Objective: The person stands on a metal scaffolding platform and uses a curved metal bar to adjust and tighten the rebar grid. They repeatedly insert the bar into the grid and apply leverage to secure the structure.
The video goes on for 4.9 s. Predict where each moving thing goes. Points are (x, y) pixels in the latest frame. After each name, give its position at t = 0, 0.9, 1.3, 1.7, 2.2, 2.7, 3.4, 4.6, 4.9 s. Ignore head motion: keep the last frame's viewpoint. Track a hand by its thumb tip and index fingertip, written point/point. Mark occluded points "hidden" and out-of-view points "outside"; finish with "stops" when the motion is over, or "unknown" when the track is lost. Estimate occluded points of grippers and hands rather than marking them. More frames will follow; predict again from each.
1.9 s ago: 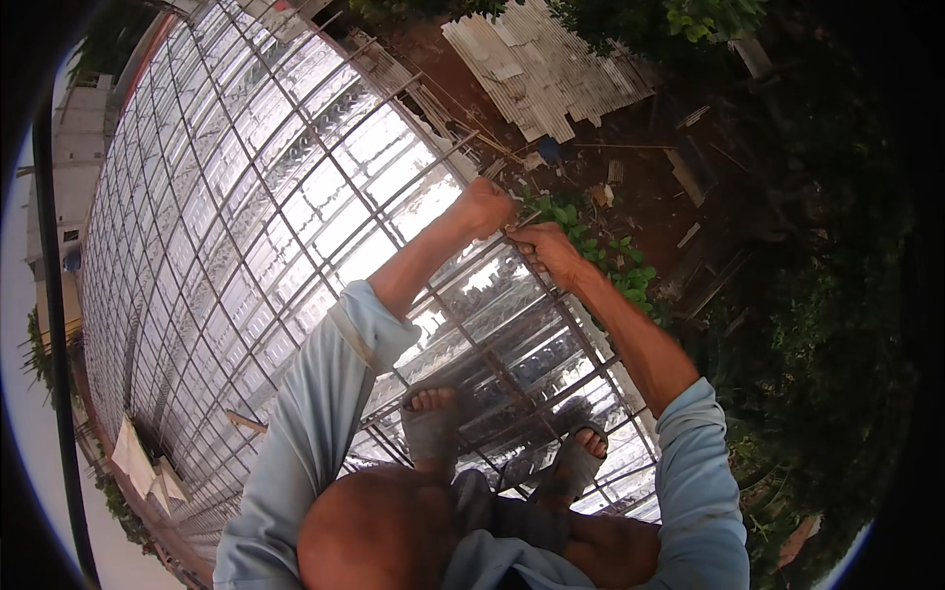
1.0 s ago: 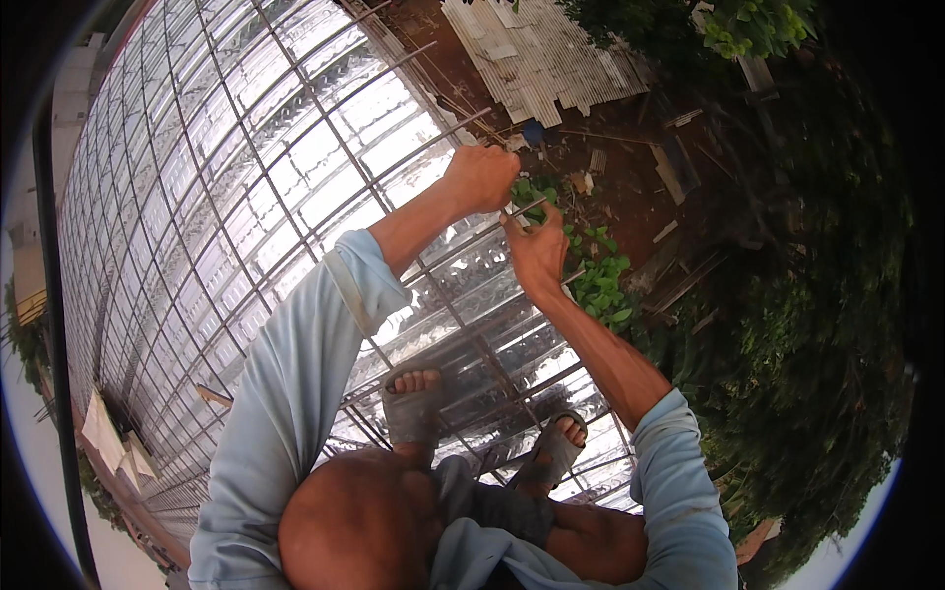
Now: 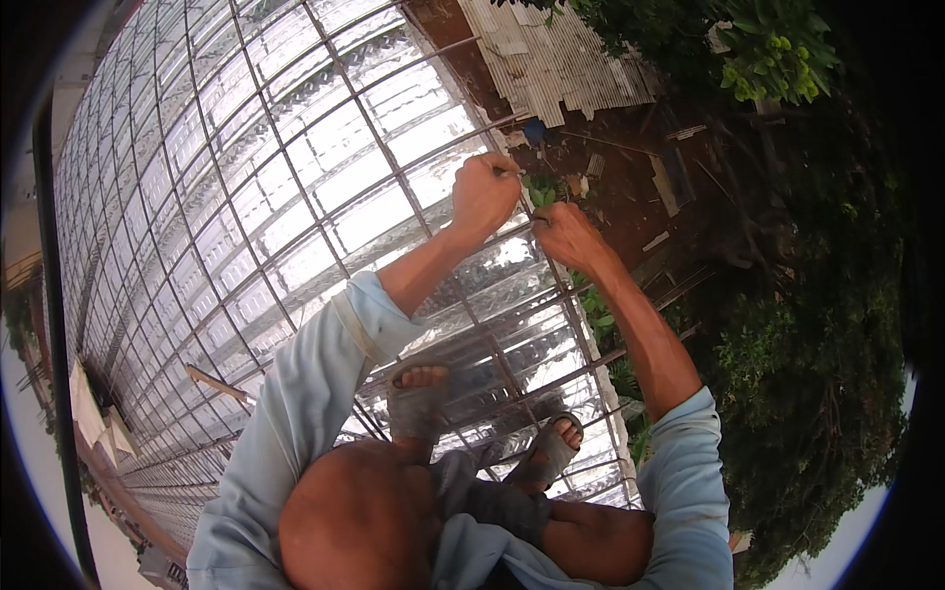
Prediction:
steel pincer pliers: hidden hidden hidden hidden hidden hidden hidden (500, 517) (568, 512)
left hand: (516, 187)/(517, 176) (504, 218)/(509, 214) (521, 214)/(533, 202) (525, 222)/(550, 190) (521, 221)/(534, 177) (532, 216)/(532, 179) (383, 264)/(377, 254) (421, 220)/(410, 242) (431, 235)/(419, 262)
right hand: (542, 227)/(543, 229) (539, 229)/(534, 207) (541, 227)/(537, 232) (537, 246)/(532, 256) (548, 210)/(546, 204) (556, 225)/(565, 234) (648, 320)/(638, 308) (489, 499)/(488, 514) (547, 543)/(537, 538)

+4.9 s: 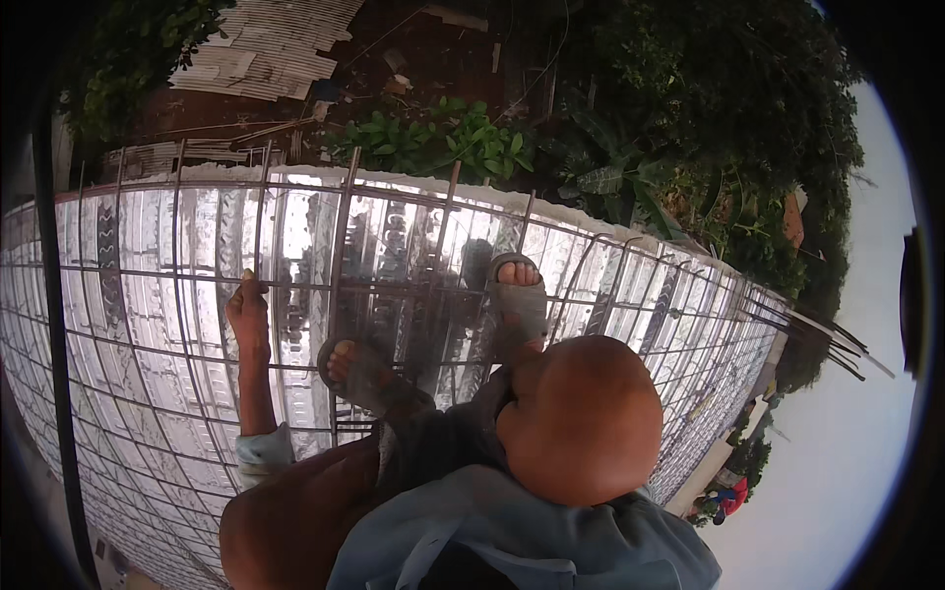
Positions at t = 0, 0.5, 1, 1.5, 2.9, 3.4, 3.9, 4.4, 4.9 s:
steel pincer pliers: (588, 332) outside (282, 143) (281, 145) (274, 148) (284, 152) (310, 131) (309, 151) (314, 191)
right hand: (618, 361)/(607, 365) outside (309, 134)/(318, 124) (303, 130)/(316, 120) (298, 152)/(299, 140) (313, 132)/(289, 119) (342, 115)/(331, 94) (328, 157)/(353, 150) (328, 209)/(354, 223)

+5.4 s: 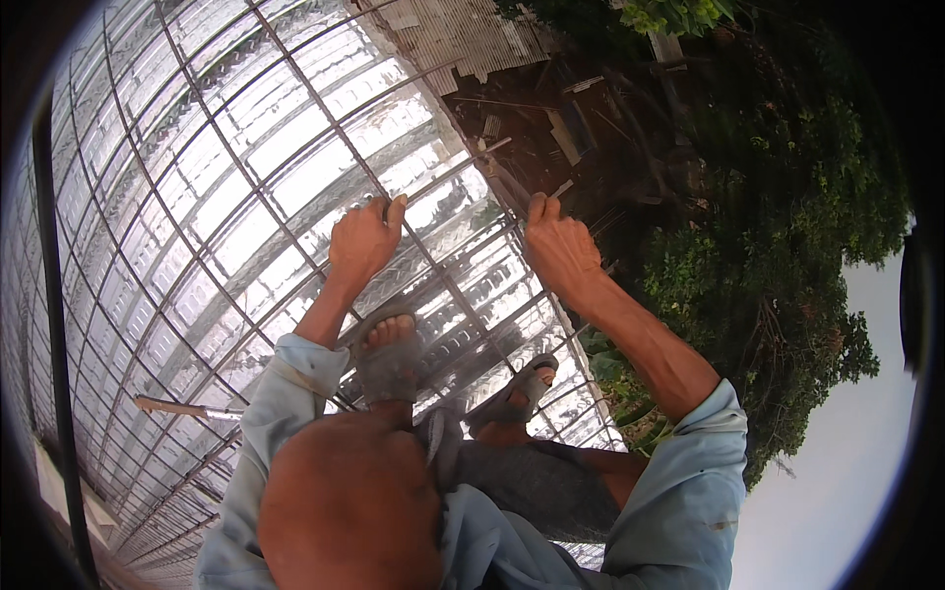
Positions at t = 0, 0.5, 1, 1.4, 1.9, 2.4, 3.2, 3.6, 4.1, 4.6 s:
steel pincer pliers: (512, 192) (517, 176) (527, 182) (528, 157) (533, 181) (531, 178) (508, 226) (315, 212) (77, 424) (198, 453)
left hand: (401, 200)/(384, 217) (401, 202)/(381, 219) (403, 205)/(383, 220) (399, 203)/(380, 215) (401, 201)/(380, 214) (400, 201)/(380, 212) (393, 202)/(379, 191) (260, 199)/(301, 192) (88, 421)/(87, 434) (183, 432)/(174, 427)
right hand: (546, 234)/(547, 203) (556, 215)/(557, 207) (540, 197)/(550, 216) (563, 180)/(557, 155) (547, 181)/(560, 208) (569, 209)/(569, 198) (528, 275)/(551, 275) (360, 262)/(383, 252) (510, 221)/(514, 214) (594, 202)/(595, 194)

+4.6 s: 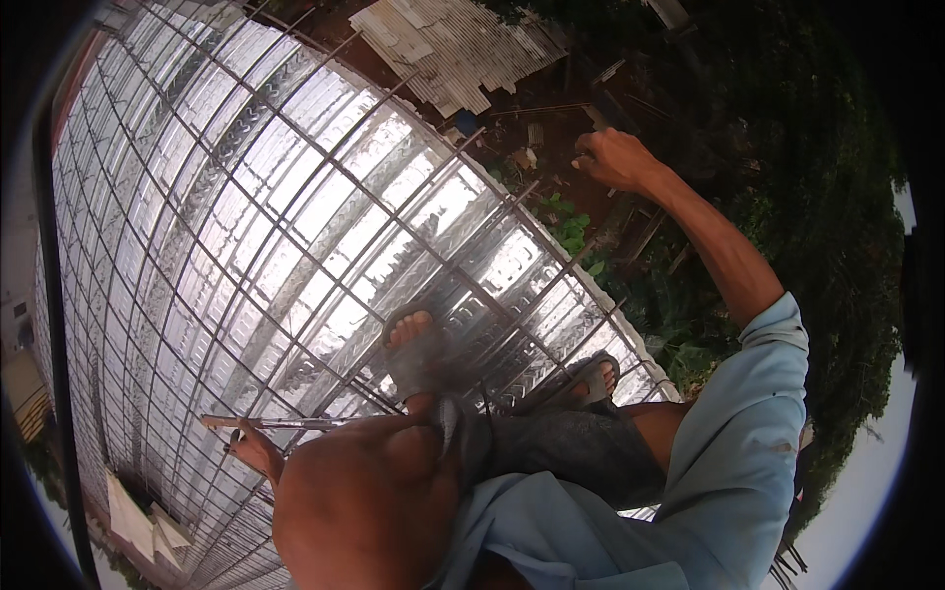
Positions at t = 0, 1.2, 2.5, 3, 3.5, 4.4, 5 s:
long metal bending bar: (288, 423) (224, 368) (684, 373) (707, 311) (705, 285) (686, 226) (681, 226)
left hand: (221, 420)/(216, 418) (438, 473)/(436, 463) (568, 274)/(555, 256) (512, 308)/(512, 285) (506, 301)/(487, 296) (526, 276)/(498, 291) (523, 274)/(492, 284)
right hand: (581, 164)/(584, 156) (607, 165)/(614, 157) (734, 403)/(750, 396) (756, 339)/(761, 331) (757, 311)/(759, 301) (738, 239)/(738, 227) (732, 238)/(733, 226)

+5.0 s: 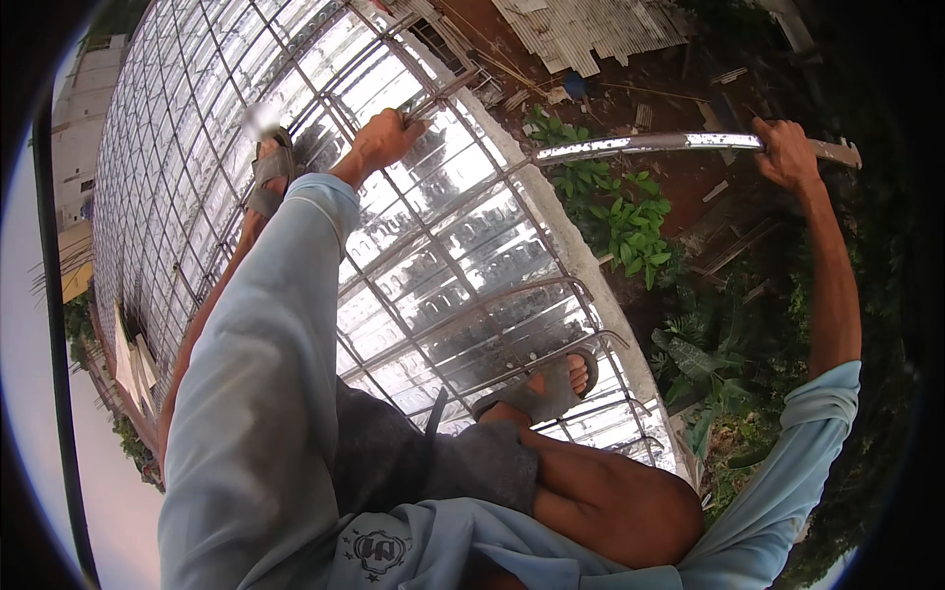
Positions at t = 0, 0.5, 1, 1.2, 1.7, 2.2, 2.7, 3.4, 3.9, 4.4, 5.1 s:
long metal bending bar: (697, 140) (664, 112) (665, 129) (666, 138) (672, 138) (664, 133) (654, 134) (656, 132) (659, 134) (674, 170) (682, 182)
left hand: (427, 128)/(399, 139) (413, 120)/(394, 127) (410, 121)/(397, 125) (403, 119)/(388, 125) (406, 126)/(400, 127) (407, 128)/(400, 129) (407, 132)/(400, 132) (411, 130)/(401, 132) (407, 126)/(397, 128) (410, 130)/(402, 132) (417, 133)/(410, 136)
right hand: (760, 151)/(762, 131) (723, 105)/(715, 89) (728, 136)/(721, 115) (725, 152)/(723, 134) (726, 143)/(724, 124) (723, 129)/(716, 111) (716, 131)/(708, 116) (728, 119)/(724, 104) (728, 118)/(730, 114) (743, 170)/(748, 169) (750, 181)/(753, 180)

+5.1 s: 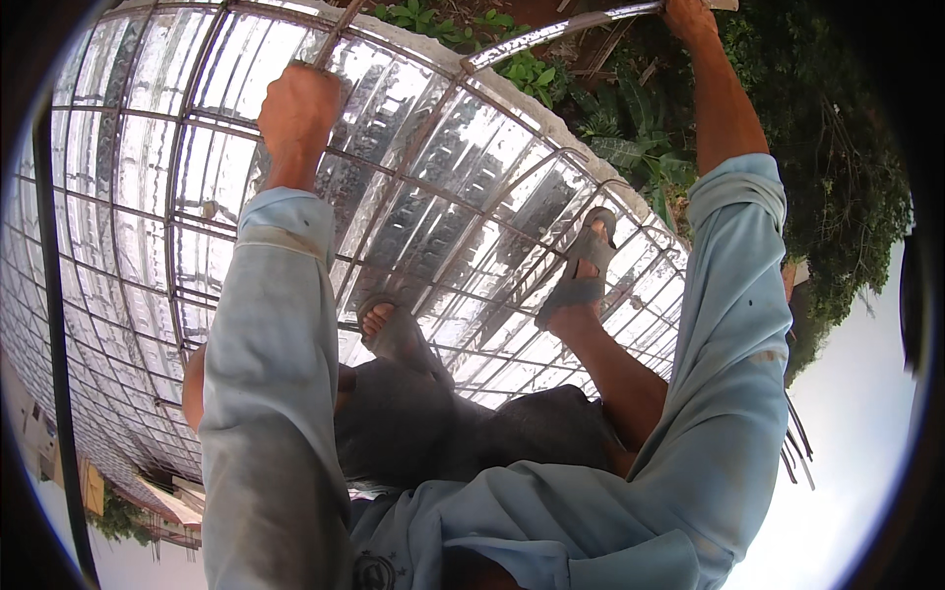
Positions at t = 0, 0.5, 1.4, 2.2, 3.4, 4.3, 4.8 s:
long metal bending bar: (598, 19) outside outside (589, 94) (589, 85) (592, 138) (577, 180)
left hand: (320, 83)/(308, 91) (300, 75)/(280, 82) (287, 76)/(264, 95) (289, 80)/(269, 89) (290, 74)/(270, 89) (291, 66)/(268, 72) (293, 67)/(272, 74)
right hand: (670, 7)/(671, 4) outside outside (686, 142)/(689, 138) (670, 133)/(688, 128) (651, 205)/(671, 216) (620, 254)/(637, 268)

